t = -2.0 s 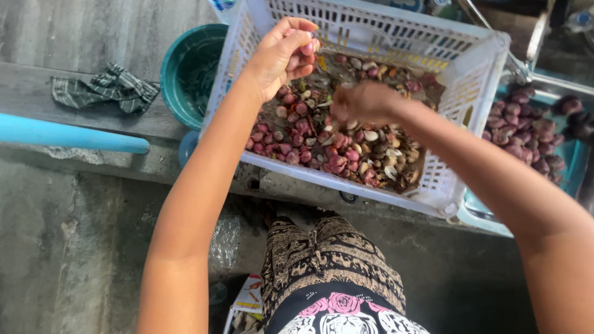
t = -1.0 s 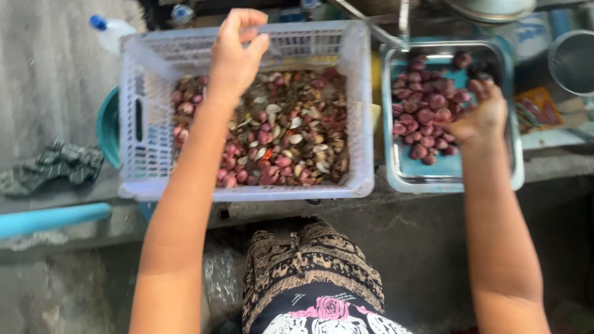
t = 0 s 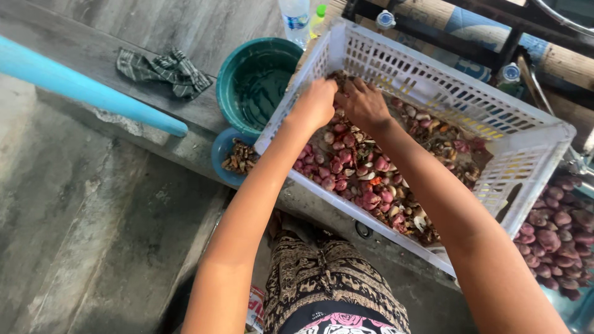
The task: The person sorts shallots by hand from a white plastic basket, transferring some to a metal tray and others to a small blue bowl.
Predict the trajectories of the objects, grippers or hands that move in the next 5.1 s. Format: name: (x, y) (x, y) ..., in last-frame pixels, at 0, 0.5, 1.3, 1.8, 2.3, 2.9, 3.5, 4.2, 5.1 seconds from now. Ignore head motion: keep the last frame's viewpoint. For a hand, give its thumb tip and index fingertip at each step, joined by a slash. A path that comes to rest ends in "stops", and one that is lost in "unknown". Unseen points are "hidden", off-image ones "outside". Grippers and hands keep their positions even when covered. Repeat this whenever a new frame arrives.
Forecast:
handful of red shallots: hidden hidden hidden hidden (364, 82) (351, 98) (341, 112) hidden hidden
small handful of red shallots: hidden hidden (310, 106) hidden hidden hidden hidden (320, 118) hidden
left hand: (325, 100)/(334, 88) (328, 97)/(335, 83) (313, 104)/(321, 105) (331, 93)/(334, 93) (322, 123)/(322, 119) (329, 116)/(323, 110) (318, 139)/(313, 130) (324, 133)/(319, 127) (565, 262)/(557, 244)
right hand: (345, 101)/(337, 95) (360, 97)/(351, 85) (331, 95)/(332, 77) (335, 88)/(329, 71) (362, 67)/(351, 71) (327, 131)/(337, 126) (339, 126)/(337, 111) (340, 123)/(325, 125) (538, 252)/(544, 240)

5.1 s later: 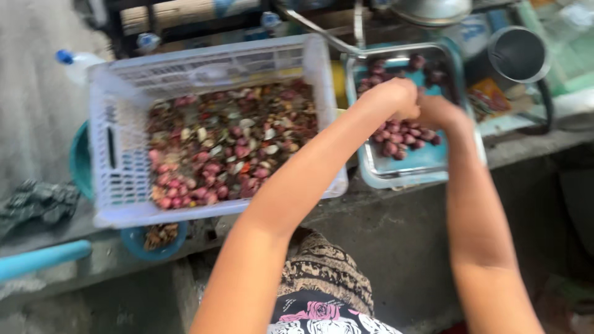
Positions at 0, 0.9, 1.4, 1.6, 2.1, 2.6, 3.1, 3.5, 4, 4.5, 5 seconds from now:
handful of large pink shallots: hidden hidden hidden hidden (253, 169) (241, 154) (255, 137) (273, 133) (403, 97) (384, 103) hidden
handful of pink shallots: hidden hidden hidden hidden hidden hidden hidden (197, 131) (373, 96) (365, 96) hidden
left hand: (417, 113)/(407, 104) (165, 175)/(156, 161) (180, 152)/(173, 135) (190, 161)/(185, 140) (204, 166)/(199, 141) (196, 143)/(200, 142) (215, 170)/(213, 162) (205, 134)/(209, 133) (380, 78)/(383, 85) (329, 68)/(332, 54) (206, 148)/(209, 136)
right hand: (405, 119)/(405, 106) (250, 156)/(238, 162) (250, 175)/(234, 190) (245, 161)/(239, 147) (248, 182)/(250, 177) (230, 167)/(242, 160) (242, 152)/(231, 146) (260, 142)/(244, 137) (413, 75)/(402, 73) (387, 68)/(393, 39) (249, 122)/(232, 126)

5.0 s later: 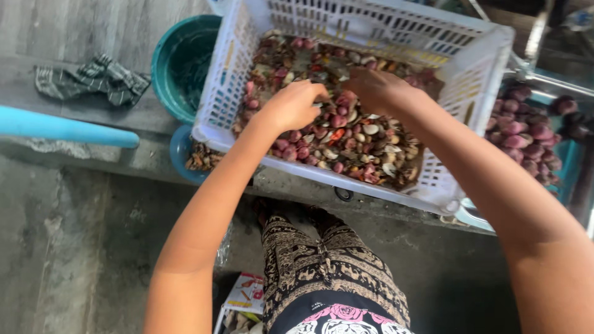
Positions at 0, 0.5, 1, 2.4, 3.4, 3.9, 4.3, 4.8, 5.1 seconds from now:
handful of purple shallots: hidden hidden hidden hidden (297, 28) (288, 48) (280, 63) (271, 82) (226, 53)
left hand: (316, 108)/(322, 96) (330, 111)/(336, 96) (313, 99)/(318, 94) (336, 105)/(343, 82) (295, 15)/(304, 7) (290, 121)/(283, 103) (281, 115)/(269, 101) (275, 87)/(284, 83) (231, 40)/(233, 63)
right hand: (369, 100)/(346, 96) (352, 66)/(354, 48) (344, 120)/(333, 88) (374, 106)/(358, 95) (350, 105)/(351, 106) (380, 25)/(364, 40) (306, 91)/(301, 90) (314, 63)/(305, 57) (269, 90)/(266, 88)

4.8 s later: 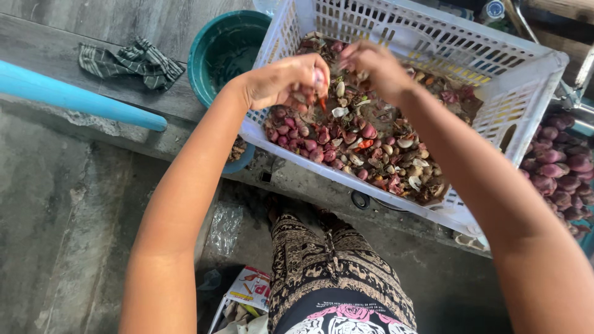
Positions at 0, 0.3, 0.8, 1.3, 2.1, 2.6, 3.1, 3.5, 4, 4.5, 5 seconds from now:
handful of purple shallots: (310, 85) (270, 51) (267, 66) (273, 73) (270, 72) (272, 75) (263, 62) (403, 117) (559, 194) hidden hidden
large handful of pink shallots: hidden hidden hidden hidden (272, 146) (276, 147) (315, 127) (458, 120) (539, 194) (534, 199) (534, 199)
left hand: (314, 91)/(322, 87) (278, 39)/(274, 62) (285, 57)/(271, 62) (294, 71)/(280, 73) (293, 69)/(278, 75) (292, 73)/(278, 75) (281, 57)/(278, 65) (407, 94)/(417, 106) (582, 193)/(564, 197) outside/(585, 166) (415, 120)/(420, 94)
right hand: (348, 71)/(340, 65) (300, 92)/(297, 90) (287, 93)/(297, 79) (293, 102)/(293, 92) (269, 143)/(264, 133) (270, 149)/(269, 139) (290, 102)/(287, 110) (488, 73)/(461, 89) (589, 182)/(567, 173) outside (583, 175)/outside

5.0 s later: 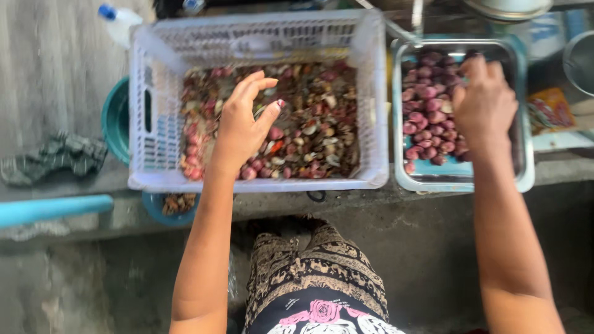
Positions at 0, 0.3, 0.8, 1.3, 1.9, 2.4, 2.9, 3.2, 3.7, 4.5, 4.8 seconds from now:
handful of shallots and garlic: hidden hidden hidden hidden hidden (241, 53) (242, 92) (242, 109) (248, 106) (261, 100) (267, 95)
left hand: (279, 105)/(274, 82) (245, 126)/(235, 105) (208, 126)/(201, 108) (229, 97)/(234, 87) (230, 98)/(236, 93) (223, 109)/(222, 99) (220, 119)/(212, 114) (203, 105)/(196, 100) (216, 135)/(211, 134) (247, 166)/(247, 148) (224, 148)/(218, 145)
right hand: (459, 88)/(468, 72) (326, 109)/(311, 106) (306, 128)/(308, 125) (304, 115)/(303, 110) (275, 137)/(281, 120) (248, 35)/(238, 42) (240, 125)/(241, 122) (244, 117)/(246, 110) (253, 144)/(262, 142) (254, 94)/(254, 111) (265, 161)/(251, 160)

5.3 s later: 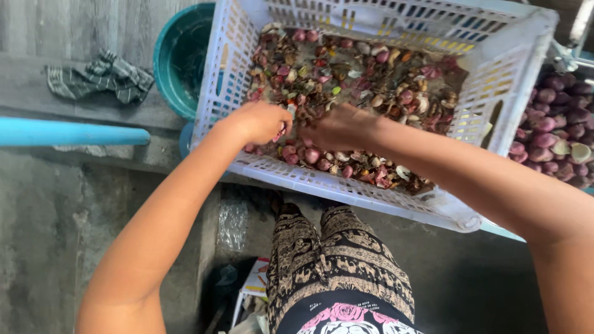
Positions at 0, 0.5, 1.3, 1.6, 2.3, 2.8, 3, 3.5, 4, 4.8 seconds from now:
handful of shallots and garlic: (409, 96) (442, 94) (575, 171) (575, 171) hidden hidden hidden hidden hidden hidden
pale garlic cloves: hidden hidden hidden hidden hidden hidden hidden (494, 57) (481, 119) hidden
left hand: (279, 131)/(286, 128) (312, 158)/(313, 146) (593, 146)/(576, 120) outside (338, 139)/(333, 107) (353, 132)/(357, 104) (353, 128)/(358, 102) (387, 141)/(383, 141) (404, 133)/(416, 133) (377, 126)/(381, 119)
right hand: (316, 148)/(320, 139) (448, 71)/(421, 79) outside outside (402, 168)/(390, 173) (402, 163)/(402, 164) (405, 151)/(408, 152) (513, 56)/(478, 49) (463, 120)/(457, 124) (408, 148)/(410, 149)

